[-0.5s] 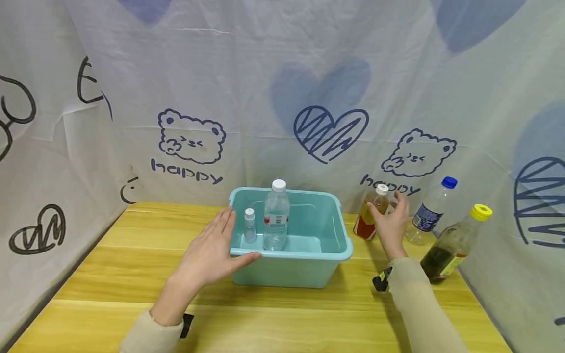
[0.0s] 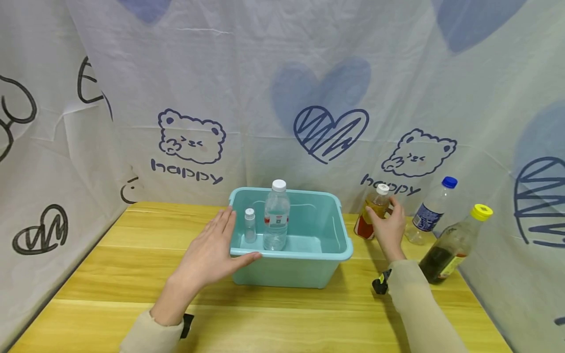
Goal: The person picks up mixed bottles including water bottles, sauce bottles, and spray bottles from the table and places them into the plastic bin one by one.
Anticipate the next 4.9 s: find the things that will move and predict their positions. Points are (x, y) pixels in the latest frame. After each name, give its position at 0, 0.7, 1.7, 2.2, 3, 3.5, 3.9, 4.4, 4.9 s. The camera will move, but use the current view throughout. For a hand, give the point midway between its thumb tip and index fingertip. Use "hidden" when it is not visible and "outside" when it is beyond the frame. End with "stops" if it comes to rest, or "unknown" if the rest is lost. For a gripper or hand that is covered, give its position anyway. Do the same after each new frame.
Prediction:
tea bottle with white cap: (371, 212) (372, 213) (374, 210) (378, 203) (374, 192) (365, 187) (353, 185) (336, 187) (326, 194)
right hand: (373, 201) (374, 201) (379, 197) (384, 190) (382, 178) (373, 173) (361, 172) (341, 175) (327, 182)

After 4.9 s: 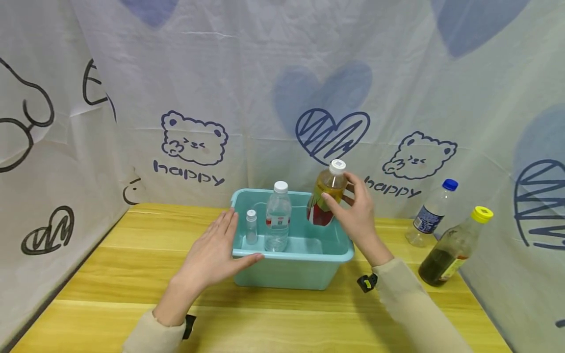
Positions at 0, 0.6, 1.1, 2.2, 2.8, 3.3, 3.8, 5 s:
tea bottle with white cap: (328, 195) (317, 207) (314, 216) (311, 225) (315, 226) stops
right hand: (329, 183) (315, 195) (309, 202) (305, 208) (309, 205) (312, 199) (327, 193) (398, 206)

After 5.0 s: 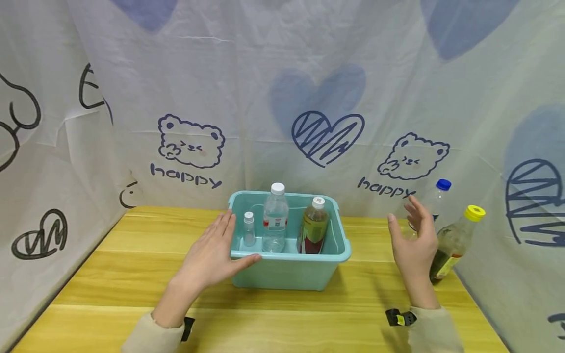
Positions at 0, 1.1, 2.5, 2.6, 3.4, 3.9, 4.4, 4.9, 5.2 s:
dark sauce bottle with yellow cap: (450, 247) (450, 247) (447, 247) (447, 247) (443, 248) (436, 238) (426, 227) (418, 210) (409, 203)
right hand: (393, 205) (458, 227) (449, 228) (449, 228) (446, 230) (439, 224) (429, 216) (420, 200) (412, 193)

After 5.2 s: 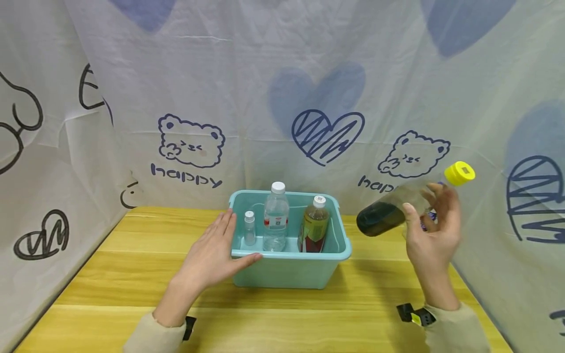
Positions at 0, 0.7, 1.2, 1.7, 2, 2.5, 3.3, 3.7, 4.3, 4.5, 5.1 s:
dark sauce bottle with yellow cap: (409, 202) (376, 191) (346, 196) (319, 206) (301, 211) (276, 216) (259, 222) (259, 226) stops
right hand: (412, 191) (378, 182) (348, 185) (321, 191) (301, 197) (274, 205) (257, 214) (256, 219) (255, 220) (255, 218) (269, 215)

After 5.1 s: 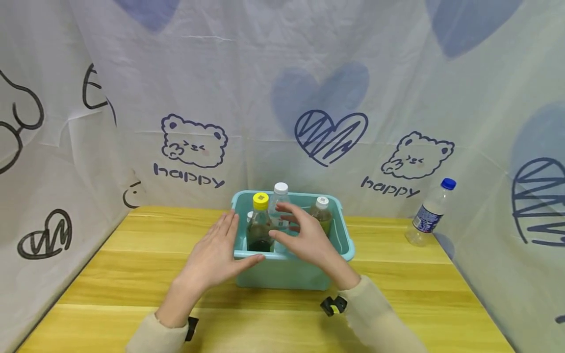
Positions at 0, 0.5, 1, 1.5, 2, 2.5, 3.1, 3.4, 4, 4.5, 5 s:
right hand: (272, 215) (290, 214) (317, 211) (355, 204) (394, 199) (423, 194) (436, 193) (439, 193) (434, 196) (434, 198) (435, 201)

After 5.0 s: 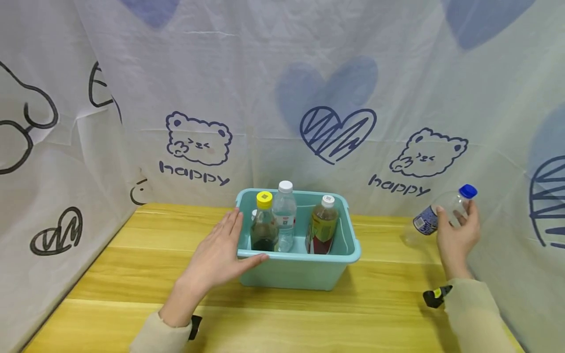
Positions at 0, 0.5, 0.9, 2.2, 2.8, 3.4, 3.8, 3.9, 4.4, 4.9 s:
clear bottle with blue cap and label: (437, 215) (433, 211) (431, 208) (408, 191) (366, 200) (334, 216) (323, 219) (321, 222) (317, 230) (314, 233)
right hand: (445, 200) (443, 199) (444, 195) (424, 179) (381, 184) (345, 198) (330, 205) (327, 207) (318, 217) (313, 222)

